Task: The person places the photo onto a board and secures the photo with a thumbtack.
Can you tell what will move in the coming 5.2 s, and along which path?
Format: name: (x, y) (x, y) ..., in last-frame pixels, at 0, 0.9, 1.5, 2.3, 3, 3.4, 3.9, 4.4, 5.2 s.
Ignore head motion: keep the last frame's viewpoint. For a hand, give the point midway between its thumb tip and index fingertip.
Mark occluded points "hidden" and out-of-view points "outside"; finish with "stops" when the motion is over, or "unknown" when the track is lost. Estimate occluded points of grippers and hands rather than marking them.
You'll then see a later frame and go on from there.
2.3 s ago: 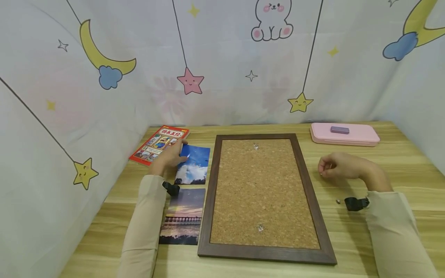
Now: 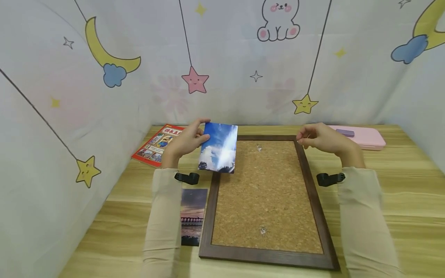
blue sky photo: (218, 148) (239, 152) (247, 154) (257, 156) (262, 159) stops
left hand: (207, 128) (228, 132) (234, 135) (244, 139) (247, 144) stops
right hand: (293, 141) (278, 134) (274, 134) (267, 136) (261, 137) (256, 143) stops

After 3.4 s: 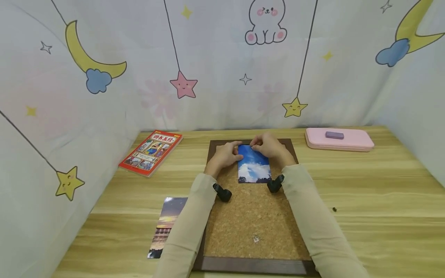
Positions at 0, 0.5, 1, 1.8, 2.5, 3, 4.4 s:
left hand: (239, 148) (239, 149) (238, 149) (238, 150) (238, 150) (236, 155) (194, 187)
right hand: (248, 146) (246, 149) (247, 148) (249, 149) (251, 151) (254, 156) (304, 183)

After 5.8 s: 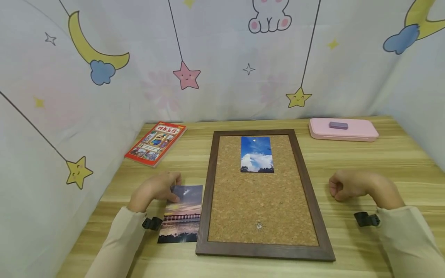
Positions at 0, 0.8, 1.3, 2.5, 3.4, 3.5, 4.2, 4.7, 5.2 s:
sunset pier photo: (181, 213) (179, 215) (194, 209) (235, 203) (251, 202) (252, 202) (256, 202) stops
metal thumbtack: hidden hidden hidden hidden (267, 167) (266, 168) (257, 175) (255, 180) (255, 180)
left hand: (176, 193) (177, 189) (185, 184) (221, 177) (237, 178) (237, 178) (240, 177) stops
right hand: (330, 197) (324, 192) (316, 185) (279, 168) (263, 166) (262, 167) (254, 174) (251, 179) (251, 178)

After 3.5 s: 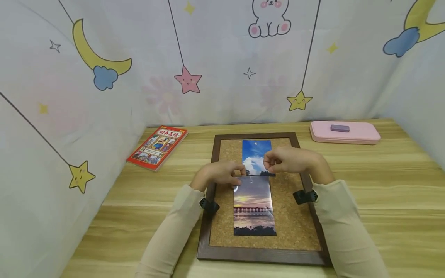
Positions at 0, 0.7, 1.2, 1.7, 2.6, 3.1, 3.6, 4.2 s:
metal thumbtack: (267, 171) (258, 178) (257, 183) stops
right hand: (264, 170) (255, 177) (253, 182) (252, 182) stops

